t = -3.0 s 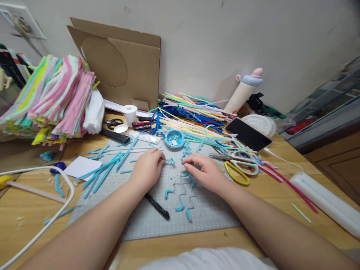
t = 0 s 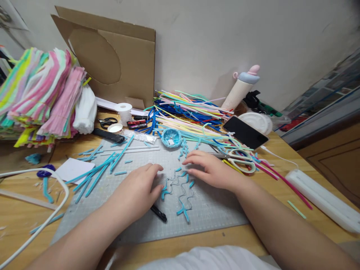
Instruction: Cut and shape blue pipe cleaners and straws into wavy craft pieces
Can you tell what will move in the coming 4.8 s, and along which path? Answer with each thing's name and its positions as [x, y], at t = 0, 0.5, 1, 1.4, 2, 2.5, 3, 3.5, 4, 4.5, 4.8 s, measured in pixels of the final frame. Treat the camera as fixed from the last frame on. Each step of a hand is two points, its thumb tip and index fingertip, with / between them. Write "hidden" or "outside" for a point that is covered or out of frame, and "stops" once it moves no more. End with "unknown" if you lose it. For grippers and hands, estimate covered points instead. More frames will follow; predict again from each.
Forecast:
wavy wire with blue tips: [183, 194] [183, 194] [183, 194] [183, 194] [183, 194] [180, 193] [179, 192] [179, 192] [175, 189] stops
wavy wire with blue tips: [189, 201] [185, 214] [184, 214] [192, 189] [194, 186] [189, 207] [184, 199] [183, 196] [179, 194] stops
left hand: [160, 185]/[164, 174] [161, 183]/[168, 172] [167, 183]/[172, 177] [186, 207]/[182, 208] [182, 210]/[179, 216] [176, 202]/[173, 203] [167, 190]/[170, 188] [159, 183]/[164, 182] [160, 182]/[165, 182] [167, 187]/[173, 175] [176, 203]/[176, 170]
right hand: [190, 171]/[182, 167] [197, 205]/[188, 197] [188, 195]/[185, 194] [203, 177]/[202, 179] [208, 169]/[208, 172] [198, 189]/[198, 191] [193, 183]/[192, 183] [188, 183]/[184, 183] [185, 182]/[183, 182] [191, 172]/[185, 167] [197, 161]/[183, 155]

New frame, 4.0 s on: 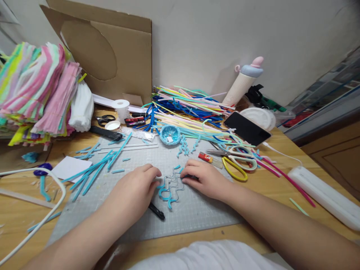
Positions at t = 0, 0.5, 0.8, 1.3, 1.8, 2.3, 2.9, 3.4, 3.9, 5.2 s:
black pen: [156, 211] [156, 211] [156, 211] [156, 211] [154, 209] [138, 155] [132, 154] stops
left hand: [158, 180]/[163, 180] [165, 186]/[171, 173] [174, 202]/[174, 168] [164, 204]/[166, 160] [153, 201]/[159, 173] [134, 162]/[133, 162] [183, 188]/[189, 175] [182, 186]/[185, 180] [182, 185]/[184, 176] [179, 183]/[182, 174]
right hand: [184, 180]/[182, 180] [190, 170]/[183, 165] [196, 159]/[181, 152] [194, 162]/[177, 153] [194, 162]/[180, 153] [195, 158]/[184, 153] [188, 175]/[187, 175] [188, 172]/[184, 170] [185, 172]/[183, 172] [194, 172]/[182, 172]

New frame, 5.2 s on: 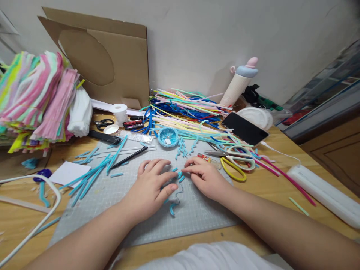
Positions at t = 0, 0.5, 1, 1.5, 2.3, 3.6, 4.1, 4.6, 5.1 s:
left hand: [177, 186]/[180, 176] [171, 179]/[174, 171] [154, 204]/[158, 183] [158, 201]/[158, 183] [160, 193]/[164, 178] [163, 206]/[165, 175] [168, 210]/[168, 170] [166, 208]/[169, 170] [165, 212]/[168, 170]
right hand: [192, 173]/[180, 174] [191, 172]/[180, 171] [188, 173]/[180, 172] [188, 174]/[180, 173] [185, 170]/[176, 166] [183, 172]/[183, 172] [181, 171]/[182, 172] [183, 169]/[178, 169] [184, 176]/[183, 177]

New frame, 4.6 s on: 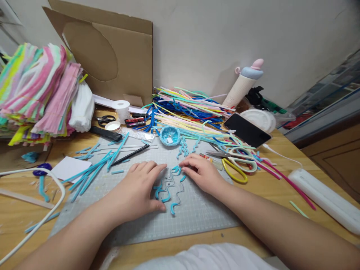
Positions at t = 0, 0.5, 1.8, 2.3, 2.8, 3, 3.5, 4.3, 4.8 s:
left hand: [166, 207]/[170, 168] [166, 211]/[170, 169] [169, 209]/[177, 176] [178, 207]/[180, 174] [181, 193]/[183, 171] [180, 187]/[181, 170] [180, 188]/[177, 172] [163, 162]/[169, 164] [163, 163]/[168, 164]
right hand: [184, 169]/[180, 168] [185, 175]/[185, 177] [187, 176]/[184, 178] [187, 173]/[184, 176] [188, 171]/[182, 170] [188, 173]/[178, 169] [188, 175]/[177, 171] [185, 174]/[183, 175] [184, 180]/[179, 180]

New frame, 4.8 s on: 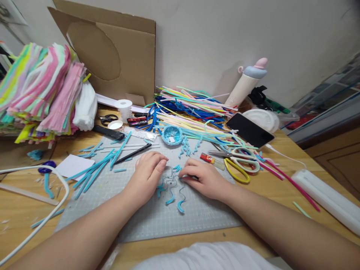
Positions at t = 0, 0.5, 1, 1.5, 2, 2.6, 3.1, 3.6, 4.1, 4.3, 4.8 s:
wavy wire with blue tips: [181, 193] [181, 193] [182, 189] [184, 189] [183, 188] [182, 187] [180, 186] [181, 186] [182, 184] [181, 184] hidden
left hand: [166, 161]/[170, 163] [165, 161]/[170, 163] [166, 162]/[171, 164] [167, 165]/[169, 166] [165, 179]/[173, 175] [157, 181]/[162, 172] [176, 208]/[181, 204] [176, 202]/[177, 209] [178, 209]/[174, 216] [178, 209]/[176, 215] [190, 236]/[193, 204]
right hand: [186, 179]/[181, 179] [187, 181]/[181, 186] [184, 176]/[179, 180] [189, 177]/[179, 172] [191, 168]/[188, 169] [186, 194]/[186, 196] [186, 182]/[189, 187] [185, 173]/[185, 172] [185, 172]/[186, 173] [184, 173]/[185, 173] [205, 150]/[200, 148]

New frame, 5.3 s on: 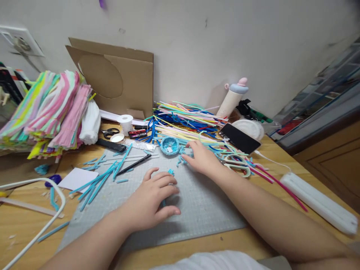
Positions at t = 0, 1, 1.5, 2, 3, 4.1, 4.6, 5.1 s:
bunch of wavy blue pipe cleaners: [182, 156] [199, 159] [194, 167] [195, 167] [188, 165] stops
left hand: [181, 213]/[181, 197] [163, 184]/[169, 180] [165, 177]/[173, 170] [187, 188]/[194, 187] [174, 193]/[175, 192] [179, 201]/[181, 197] [168, 182]/[171, 183] [187, 208]/[191, 190]
right hand: [183, 155]/[186, 148] [200, 158]/[202, 153] [196, 168]/[195, 163] [195, 167]/[194, 163] [178, 204]/[176, 204] [178, 199]/[177, 198] [187, 190]/[179, 192] [198, 164]/[193, 163]

